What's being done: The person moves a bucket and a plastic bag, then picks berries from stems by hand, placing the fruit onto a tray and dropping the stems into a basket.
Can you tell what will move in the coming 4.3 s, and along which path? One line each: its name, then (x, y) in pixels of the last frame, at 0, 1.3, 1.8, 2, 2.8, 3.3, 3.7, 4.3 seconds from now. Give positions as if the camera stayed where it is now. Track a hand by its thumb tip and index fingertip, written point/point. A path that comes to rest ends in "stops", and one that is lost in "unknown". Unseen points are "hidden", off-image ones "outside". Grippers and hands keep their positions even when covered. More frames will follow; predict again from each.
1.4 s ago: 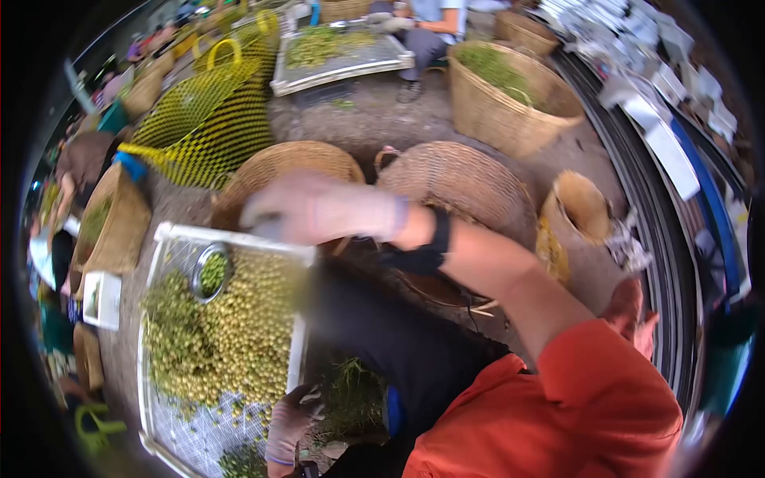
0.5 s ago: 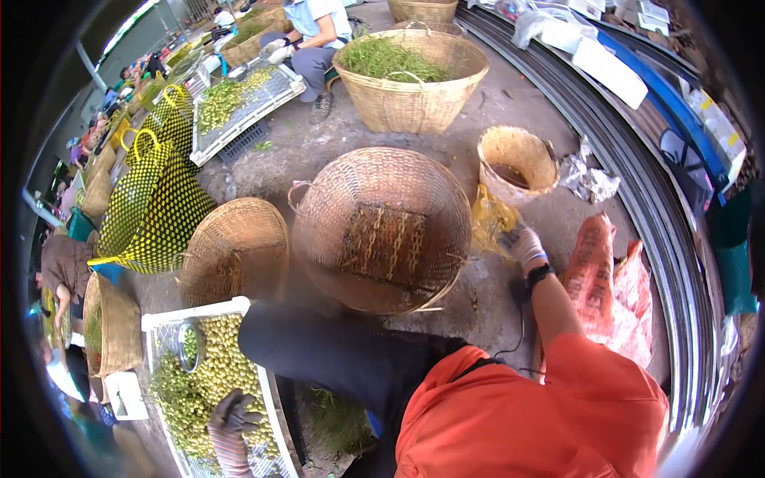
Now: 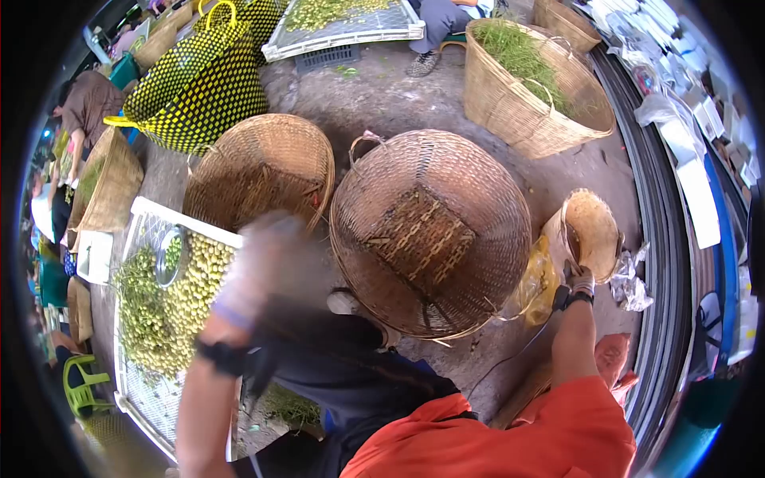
beige plastic bucket: (583, 237) (386, 224) (363, 258) (352, 263) (347, 268) (349, 270) (348, 264) (350, 262)
yellow plastic bag: (537, 282) (537, 282) (537, 282) (550, 282) (608, 283) (654, 235) (531, 226) (507, 246)
reddish-brown wicker basket: (429, 233) (429, 233) (429, 233) (429, 233) (429, 233) (429, 233) (429, 233) (505, 228)
left hand: (289, 242)/(302, 230) (264, 274)/(300, 263) (281, 298)/(281, 254) (278, 292)/(275, 259) (270, 298)/(267, 267) (278, 298)/(277, 283) (275, 297)/(272, 285) (281, 302)/(276, 278)
right hand: (565, 265)/(575, 264) (463, 287)/(453, 293) (566, 309)/(585, 305) (538, 300)/(542, 296) (642, 287)/(648, 287) (719, 225)/(718, 222) (577, 250)/(576, 251) (493, 298)/(488, 290)

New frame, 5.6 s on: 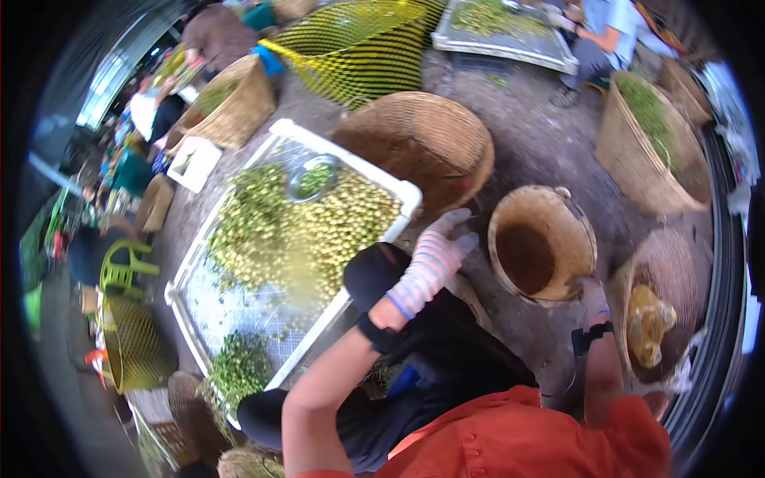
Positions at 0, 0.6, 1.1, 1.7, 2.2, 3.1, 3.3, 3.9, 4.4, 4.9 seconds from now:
beige plastic bucket: (540, 245) (513, 233) stops
sprig of yellow-green berries: hidden hidden (233, 260) (218, 268) (255, 294) (251, 287) (258, 289) (263, 287) (264, 279) (258, 276)
left hand: (478, 241)/(470, 214) (196, 316)/(199, 308) (208, 243)/(215, 252) (191, 263)/(198, 262) (247, 281)/(252, 283) (241, 284)/(251, 283) (241, 284)/(249, 284) (247, 284)/(250, 282) (252, 273)/(255, 272) (244, 269)/(250, 269)
right hand: (582, 288)/(576, 283) (531, 101)/(511, 72) (237, 290)/(236, 282) (254, 253)/(252, 241) (267, 304)/(254, 286) (271, 272)/(254, 256) (264, 290)/(257, 284) (283, 285)/(269, 282) (266, 285)/(262, 278) (267, 251)/(264, 246)

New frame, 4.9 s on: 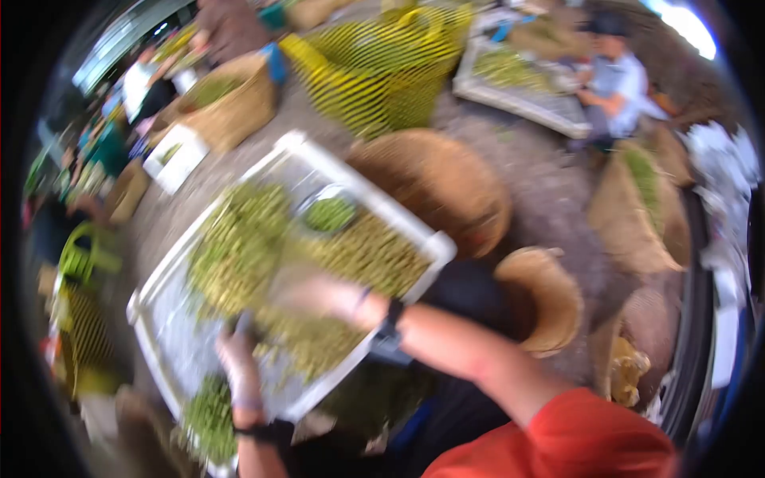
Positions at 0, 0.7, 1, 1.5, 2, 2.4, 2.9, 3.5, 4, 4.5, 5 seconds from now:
sprig of yellow-green berries: (263, 323) (259, 327) (268, 336) (268, 326) (269, 327) (267, 330) (245, 317) (260, 328) (266, 318) (262, 320) (254, 314)
left hand: (247, 313)/(252, 313) (245, 309)/(251, 306) (251, 310)/(256, 309) (243, 309)/(247, 308) (241, 310)/(249, 306) (235, 308)/(238, 306) (212, 307)/(219, 303) (238, 326)/(236, 302) (235, 306)/(241, 302) (222, 311)/(221, 300) (204, 305)/(211, 300)
right hand: (287, 301)/(280, 292) (275, 340)/(262, 324) (284, 324)/(281, 322) (292, 335)/(297, 328) (291, 334)/(294, 330) (295, 333)/(301, 330) (303, 315)/(309, 305) (272, 344)/(266, 331) (291, 324)/(296, 323) (297, 320)/(299, 317) (293, 314)/(300, 308)

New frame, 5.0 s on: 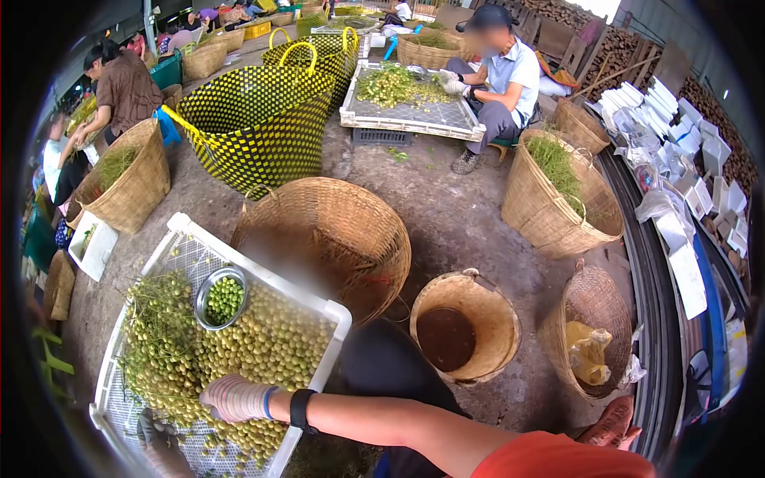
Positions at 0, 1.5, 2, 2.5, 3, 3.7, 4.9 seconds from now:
sprig of yellow-green berries: (186, 418) (181, 421) (195, 420) (182, 414) (184, 417) (169, 421) (168, 432)
left hand: (144, 418)/(148, 410) (162, 415)/(168, 412) (168, 404)/(177, 403) (149, 413)/(152, 402) (172, 417)/(160, 401) (135, 423)/(141, 418) (129, 438)/(133, 427)
right hand: (218, 413)/(223, 405) (197, 415)/(191, 409) (202, 422)/(217, 415) (200, 417)/(189, 407) (212, 422)/(218, 415) (224, 412)/(221, 402) (225, 404)/(226, 396)

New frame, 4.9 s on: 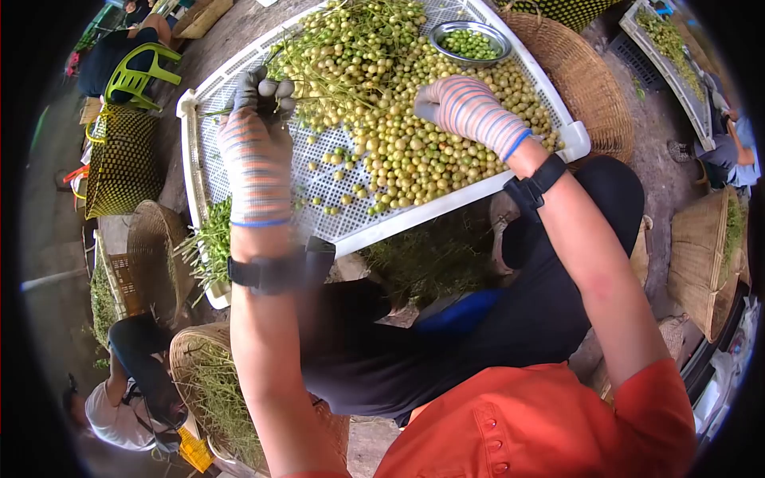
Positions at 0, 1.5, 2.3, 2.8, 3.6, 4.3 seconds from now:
sprig of yellow-green berries: (320, 99) (391, 194) hidden hidden hidden hidden
sprig of yellow-green berries: hidden hidden (346, 69) (368, 86) (357, 96) (353, 97)
left hand: (248, 81)/(266, 73) (401, 189)/(397, 178) (319, 23)/(324, 29) (314, 60)/(322, 64) (310, 82)/(314, 83) (263, 84)/(273, 85)
right hand: (420, 118)/(421, 115) (440, 140)/(452, 143) (385, 88)/(378, 50) (400, 105)/(390, 79) (413, 124)/(412, 120) (449, 123)/(425, 100)

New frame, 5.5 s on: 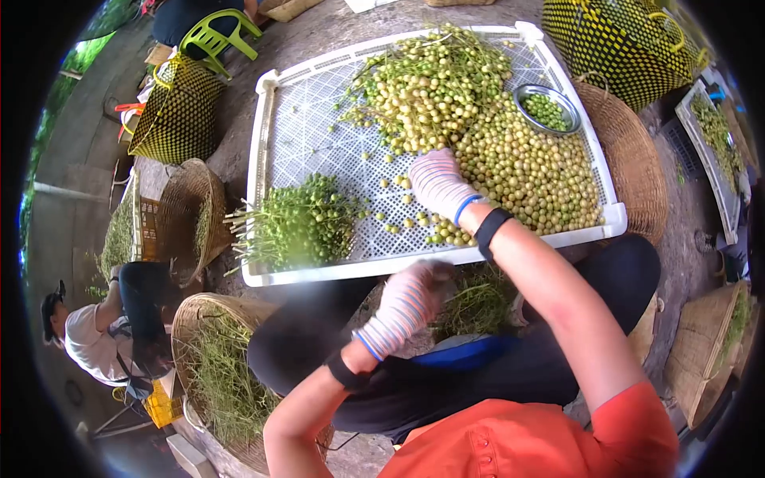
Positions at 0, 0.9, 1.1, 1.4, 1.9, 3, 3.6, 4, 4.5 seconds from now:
sprig of yellow-green berries: hidden hidden hidden (403, 77) (411, 78) (476, 170) (466, 170) (454, 156) (463, 163)
left hand: (442, 283)/(444, 261) (536, 129)/(540, 145) (523, 87)/(502, 76) (403, 59)/(374, 50) (396, 30)/(398, 31) (460, 135)/(461, 137) (457, 137)/(457, 134) (455, 125)/(455, 122) (452, 130)/(450, 127)
right hand: (421, 179)/(424, 179) (545, 207)/(549, 209) (521, 240)/(535, 243) (514, 241)/(529, 241) (505, 196)/(512, 191) (479, 162)/(482, 152) (465, 186)/(479, 182) (453, 176)/(451, 164) (468, 177)/(472, 174)

